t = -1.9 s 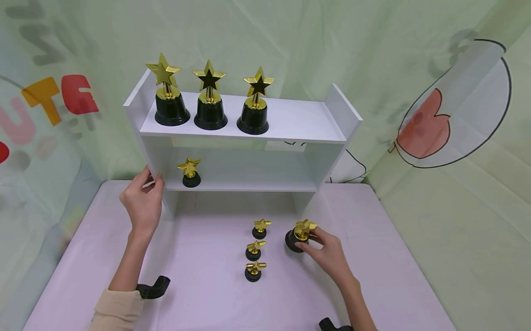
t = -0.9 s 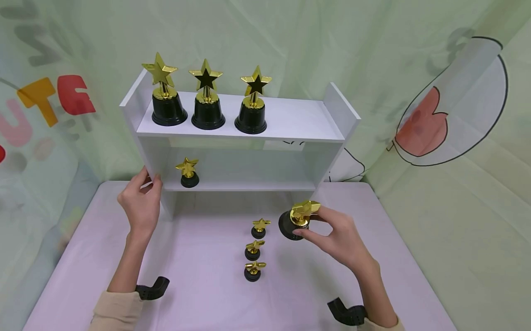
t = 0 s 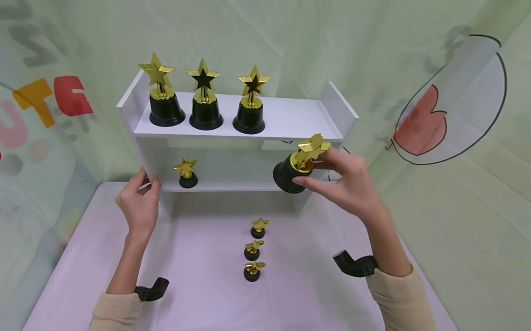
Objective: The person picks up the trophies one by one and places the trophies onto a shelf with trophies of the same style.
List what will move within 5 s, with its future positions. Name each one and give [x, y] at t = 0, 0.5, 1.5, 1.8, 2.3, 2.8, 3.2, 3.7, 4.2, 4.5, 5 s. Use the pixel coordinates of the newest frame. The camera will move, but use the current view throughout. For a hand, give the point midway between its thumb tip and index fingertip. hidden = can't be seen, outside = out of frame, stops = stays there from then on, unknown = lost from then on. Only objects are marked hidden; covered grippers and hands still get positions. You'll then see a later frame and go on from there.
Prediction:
large gold star trophy: [298, 166] [302, 129] [295, 108] stops
right hand: [313, 171] [313, 133] [306, 112] [305, 109] [319, 118] [316, 153] [305, 191] [285, 231] [270, 263] [265, 267] [263, 269]

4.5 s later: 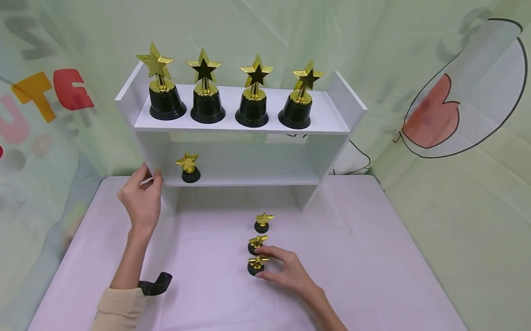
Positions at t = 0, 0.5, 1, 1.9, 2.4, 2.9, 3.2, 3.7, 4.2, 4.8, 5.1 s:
small gold star trophy: [256, 265] [256, 265] [256, 266] [256, 269] [254, 273] [250, 252] [249, 232] [238, 193] [226, 172] [218, 170] [218, 170]
right hand: [269, 263] [267, 265] [268, 265] [267, 267] [264, 272] [261, 250] [261, 229] [252, 194] [237, 170] [230, 167] [230, 166]

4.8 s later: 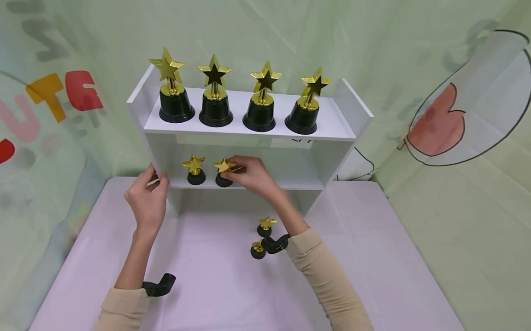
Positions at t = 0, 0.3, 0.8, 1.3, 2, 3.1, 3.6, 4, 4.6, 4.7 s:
right hand: [235, 170] [235, 169] [249, 168] [269, 186] [274, 229] [269, 246] [270, 247] [272, 250] [276, 248] [276, 245]

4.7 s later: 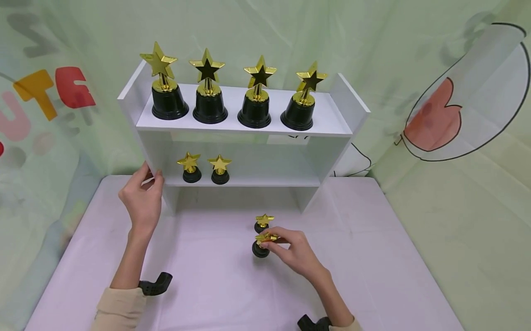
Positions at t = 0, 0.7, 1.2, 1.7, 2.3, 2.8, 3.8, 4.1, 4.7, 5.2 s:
small gold star trophy: [262, 246] [259, 202] [252, 178] [249, 172] stops
right hand: [273, 242] [272, 198] [263, 173] [260, 167] [261, 165] [281, 181] [279, 220] [276, 219] stops

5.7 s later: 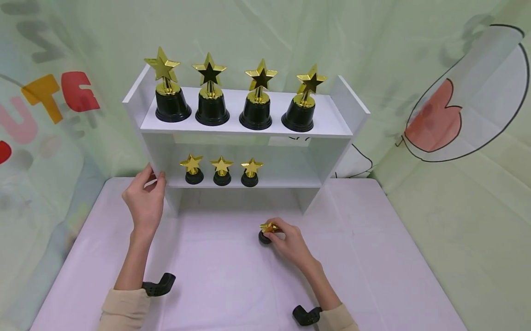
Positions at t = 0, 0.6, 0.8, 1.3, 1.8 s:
small gold star trophy: [266, 234] [269, 230] [272, 216] [281, 179] [282, 172]
right hand: [278, 230] [281, 229] [284, 214] [292, 177] [293, 168]

